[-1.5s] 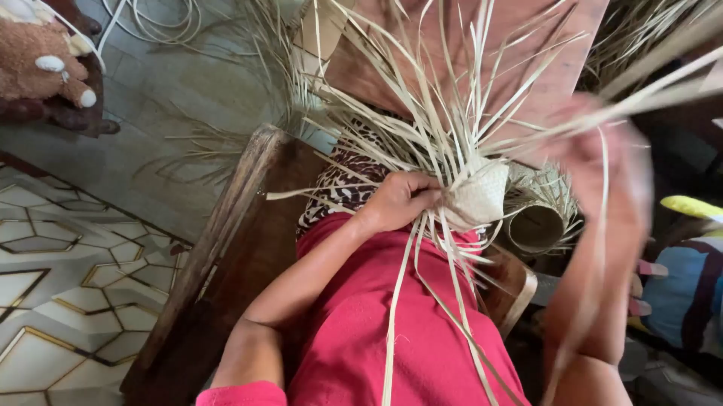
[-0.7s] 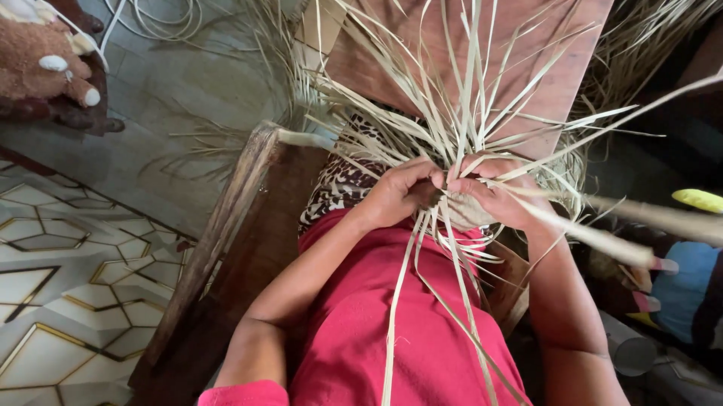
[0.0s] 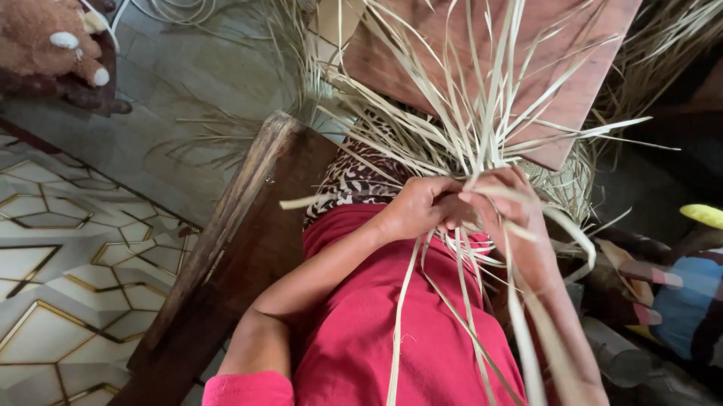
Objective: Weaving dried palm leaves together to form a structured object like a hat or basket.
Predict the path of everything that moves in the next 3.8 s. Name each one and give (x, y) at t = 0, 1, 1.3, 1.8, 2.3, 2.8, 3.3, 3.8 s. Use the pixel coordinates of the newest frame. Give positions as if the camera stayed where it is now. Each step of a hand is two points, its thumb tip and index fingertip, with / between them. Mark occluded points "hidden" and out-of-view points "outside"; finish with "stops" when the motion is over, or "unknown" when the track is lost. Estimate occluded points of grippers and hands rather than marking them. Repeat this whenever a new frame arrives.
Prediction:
left hand: (459, 203)/(469, 196) (455, 186)/(460, 188) (456, 201)/(461, 200) (459, 189)/(464, 184) (477, 202)/(480, 204) (461, 190)/(471, 190) (468, 210)/(472, 201) (469, 196)/(468, 202)
right hand: (457, 195)/(465, 195) (465, 209)/(470, 200) (469, 209)/(467, 185) (473, 212)/(477, 206) (487, 203)/(488, 194) (480, 204)/(484, 206) (499, 172)/(491, 166) (486, 223)/(483, 207)

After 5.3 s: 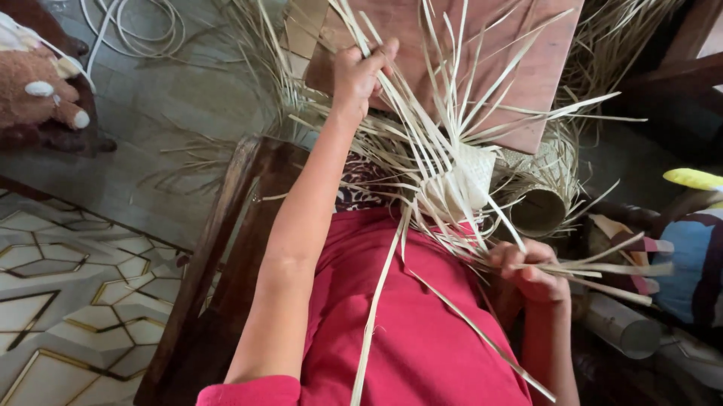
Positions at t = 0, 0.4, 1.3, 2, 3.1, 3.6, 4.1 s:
partly woven palm-leaf basket with loose strips: (458, 180) (460, 179) (450, 183) (458, 177) (486, 134) (513, 134) (526, 134)
left hand: (396, 45)/(392, 55) (353, 31)/(373, 53) (451, 174)/(443, 157) (451, 170)/(418, 176) (490, 84)/(452, 117) (451, 101)/(449, 121) (391, 49)/(417, 74)
right hand: (527, 274)/(510, 274) (536, 227)/(586, 216) (443, 164)/(442, 158) (697, 126)/(669, 49) (434, 212)/(456, 172) (454, 187)/(450, 186) (492, 211)/(488, 220)

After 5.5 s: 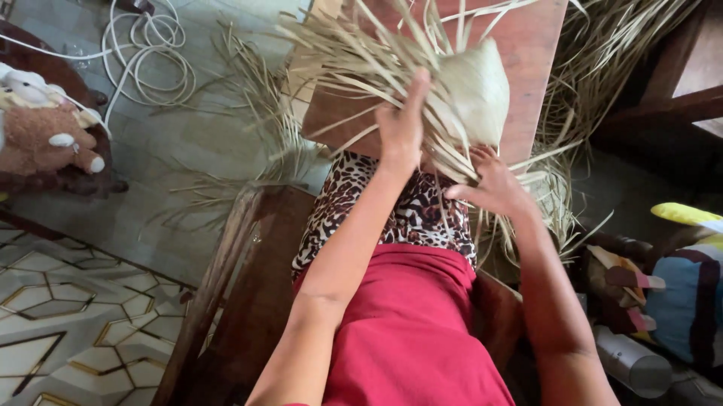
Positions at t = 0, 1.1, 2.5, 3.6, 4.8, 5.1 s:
partly woven palm-leaf basket with loose strips: (463, 96) (438, 146) (456, 128) (464, 124) (464, 120) (469, 129)
left hand: (429, 69)/(396, 94) (431, 152)/(431, 149) (446, 130)/(428, 130) (446, 155)/(427, 167) (456, 144)/(450, 133) (466, 140)/(446, 123)
right hand: (444, 193)/(461, 156) (489, 142)/(473, 140) (528, 101)/(524, 112) (458, 148)/(464, 135) (459, 137)/(461, 135) (624, 149)/(604, 117)

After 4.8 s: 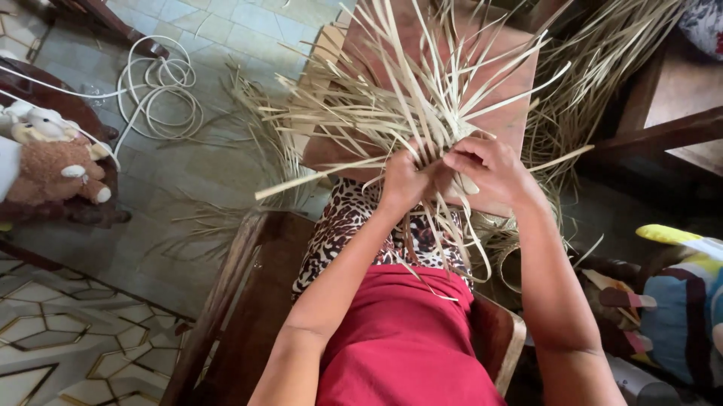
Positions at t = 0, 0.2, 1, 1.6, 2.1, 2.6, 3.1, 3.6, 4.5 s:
partly woven palm-leaf basket with loose strips: (454, 147) (458, 154) (463, 154) (463, 158) (456, 155) (450, 155) (454, 156) (449, 157) (439, 145)
left hand: (448, 168)/(442, 158) (457, 165)/(438, 150) (454, 168)/(445, 158) (448, 161)/(436, 170) (409, 196)/(401, 189) (403, 197)/(396, 200) (412, 206)/(405, 216) (402, 180)/(404, 180) (397, 169)/(399, 172)
right hand: (450, 162)/(452, 160) (591, 165)/(570, 138) (484, 101)/(459, 96) (478, 201)/(478, 229) (436, 207)/(436, 212) (428, 209)/(431, 215) (423, 210)/(433, 222) (417, 215)/(424, 224) (405, 220)/(408, 216)

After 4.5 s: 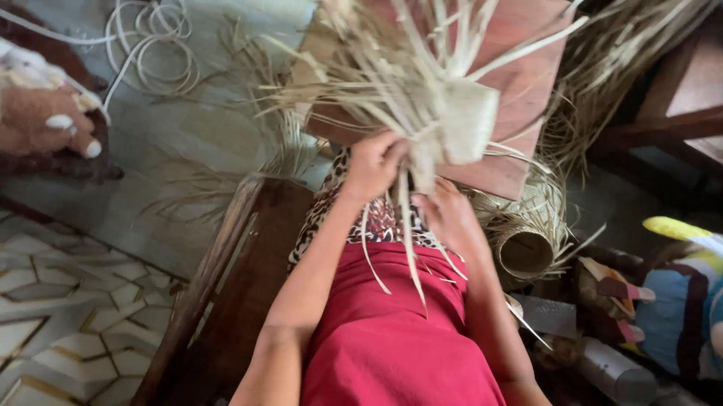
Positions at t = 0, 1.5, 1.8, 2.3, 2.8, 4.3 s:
partly woven palm-leaf basket with loose strips: (458, 118) (480, 129) (476, 125) (469, 123) (468, 124) (466, 131)
left hand: (410, 143)/(412, 145) (431, 158)/(439, 158) (423, 166)/(440, 149) (433, 157)/(439, 158) (432, 158)/(438, 163) (427, 161)/(435, 153)
right hand: (414, 197)/(417, 193) (502, 163)/(502, 153) (489, 161)/(486, 136) (462, 143)/(452, 143) (446, 158)/(439, 150) (438, 153)/(442, 146)

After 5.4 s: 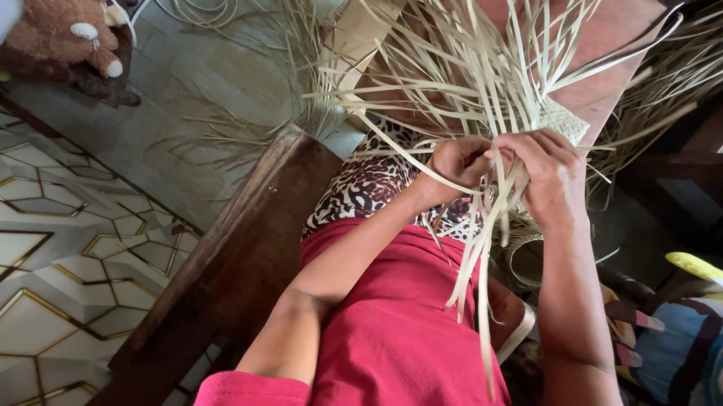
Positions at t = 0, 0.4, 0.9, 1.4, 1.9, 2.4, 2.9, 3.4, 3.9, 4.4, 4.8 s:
left hand: (492, 160)/(498, 157) (489, 157)/(501, 154) (500, 158)/(504, 153) (486, 150)/(485, 154) (497, 157)/(502, 165) (493, 167)/(503, 164) (495, 154)/(506, 158) (511, 162)/(507, 162) (504, 154)/(510, 161) stops
right hand: (500, 143)/(495, 141) (500, 157)/(502, 156) (514, 147)/(500, 144) (505, 153)/(507, 157) (506, 164)/(504, 166) (517, 156)/(511, 149) (514, 164)/(513, 168) (525, 151)/(516, 157) (519, 161)/(514, 165) (504, 166)/(508, 170) (518, 185)/(518, 168)

